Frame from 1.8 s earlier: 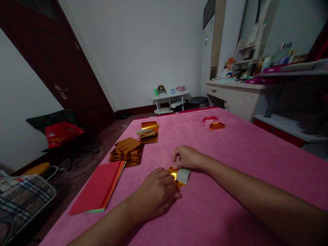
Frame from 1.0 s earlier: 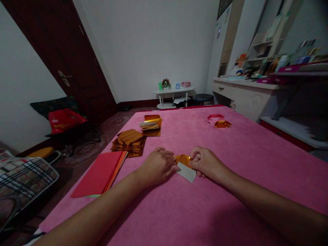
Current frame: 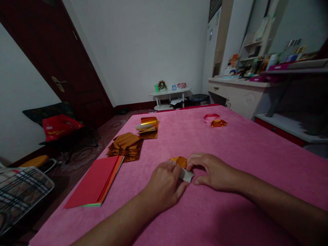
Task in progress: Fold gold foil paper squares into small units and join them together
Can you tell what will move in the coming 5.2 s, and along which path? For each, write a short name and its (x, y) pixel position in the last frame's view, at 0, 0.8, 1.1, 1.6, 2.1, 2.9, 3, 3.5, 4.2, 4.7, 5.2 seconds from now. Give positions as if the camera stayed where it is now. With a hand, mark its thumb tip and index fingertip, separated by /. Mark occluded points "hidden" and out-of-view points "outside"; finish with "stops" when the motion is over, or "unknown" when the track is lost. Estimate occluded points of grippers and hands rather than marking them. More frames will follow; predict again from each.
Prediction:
left hand: (188, 183)/(185, 172) (185, 171)/(184, 172) (182, 171)/(183, 174) (181, 172)/(182, 174) (182, 172)/(181, 175) (180, 170)/(181, 176) (180, 170)/(180, 176) (180, 170)/(180, 174) (182, 171)/(182, 168) (184, 172)/(188, 168) (185, 171)/(189, 167)
right hand: (196, 181)/(191, 174) (193, 173)/(194, 176) (198, 173)/(195, 176) (196, 172)/(196, 178) (196, 172)/(197, 177) (196, 173)/(196, 176) (197, 173)/(196, 177) (195, 171)/(195, 175) (195, 170)/(196, 175) (192, 173)/(188, 175) (206, 181)/(197, 179)

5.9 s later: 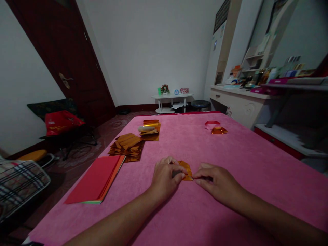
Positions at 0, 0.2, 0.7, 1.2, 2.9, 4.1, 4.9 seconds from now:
gold foil paper ingot: (186, 172) (186, 171) (186, 171) (186, 171) (186, 175) (185, 169) (170, 138)
left hand: (184, 175)/(188, 172) (183, 175)/(186, 173) (183, 173)/(185, 174) (183, 173)/(184, 174) (183, 188)/(186, 183) (179, 170)/(176, 172) (167, 140)/(165, 142)

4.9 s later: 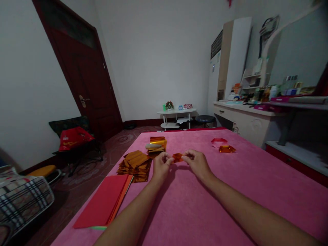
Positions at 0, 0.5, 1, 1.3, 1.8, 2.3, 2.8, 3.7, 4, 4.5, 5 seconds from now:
gold foil paper ingot: (177, 158) (178, 169) (176, 170) (177, 166) (180, 167) (182, 170) (180, 167) stops
left hand: (174, 160)/(172, 162) (180, 166)/(181, 164) (177, 164)/(178, 168) (177, 163)/(177, 164) (176, 163)/(177, 167) (180, 164)/(179, 170) (175, 161)/(177, 165) (174, 167)/(177, 164) (172, 165)/(176, 163) (174, 164)/(172, 169) (175, 162)/(173, 170)
right hand: (184, 159)/(184, 160) (182, 165)/(182, 167) (180, 167)/(182, 170) (183, 164)/(185, 167) (182, 163)/(185, 167) (182, 162)/(184, 169) (185, 164)/(183, 165) (180, 167)/(178, 166) (187, 164)/(183, 161) (185, 160)/(185, 165) (183, 162)/(185, 167)

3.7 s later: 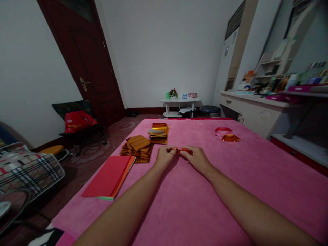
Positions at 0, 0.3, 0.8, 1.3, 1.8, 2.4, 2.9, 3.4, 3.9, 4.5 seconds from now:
gold foil paper ingot: (181, 151) (181, 151) (182, 150) (181, 152) (183, 151) (182, 150) (182, 150) (185, 150) (181, 147) (185, 144)
left hand: (176, 151)/(179, 149) (174, 150)/(178, 148) (176, 148)/(174, 154) (177, 147)/(174, 154) (178, 145)/(176, 153) (177, 144)/(177, 154) (177, 144)/(178, 155) (178, 144)/(179, 155) (174, 142)/(175, 154) (169, 141)/(173, 154)
right hand: (182, 151)/(180, 151) (189, 149)/(185, 147) (188, 146)/(187, 150) (185, 147)/(187, 152) (187, 146)/(186, 149) (187, 145)/(187, 152) (187, 144)/(186, 153) (189, 143)/(188, 154) (189, 143)/(188, 152) (194, 144)/(191, 150)

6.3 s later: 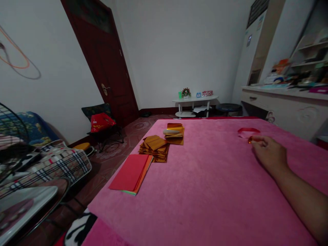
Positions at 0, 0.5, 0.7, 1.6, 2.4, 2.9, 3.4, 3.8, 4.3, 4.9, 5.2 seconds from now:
gold foil paper sheet: hidden (157, 141) (158, 141) (201, 147) (200, 152) (200, 153) (197, 154) (196, 152) stops

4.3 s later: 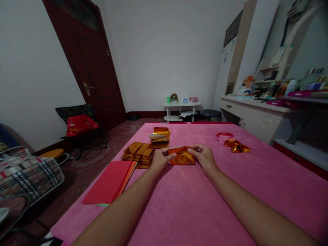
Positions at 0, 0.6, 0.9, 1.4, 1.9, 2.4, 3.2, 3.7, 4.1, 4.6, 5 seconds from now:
gold foil paper sheet: (181, 156) (181, 154) (181, 155) (181, 155) (181, 155) (182, 156) (183, 160) (183, 164) (183, 164) (179, 166) (184, 163)
left hand: (177, 153)/(176, 153) (174, 151)/(175, 152) (172, 150)/(174, 150) (173, 150)/(174, 150) (173, 150)/(174, 150) (172, 149)/(174, 154) (173, 155)/(172, 161) (172, 158)/(170, 156) (177, 161)/(178, 162) (179, 167)/(179, 163) (179, 170)/(179, 162)
right hand: (188, 149)/(191, 149) (188, 148)/(187, 149) (189, 149)/(188, 150) (188, 149)/(187, 149) (189, 148)/(187, 149) (189, 148)/(188, 150) (189, 154)/(191, 158) (189, 158)/(189, 159) (191, 158)/(189, 158) (181, 163)/(177, 156) (193, 166)/(187, 152)

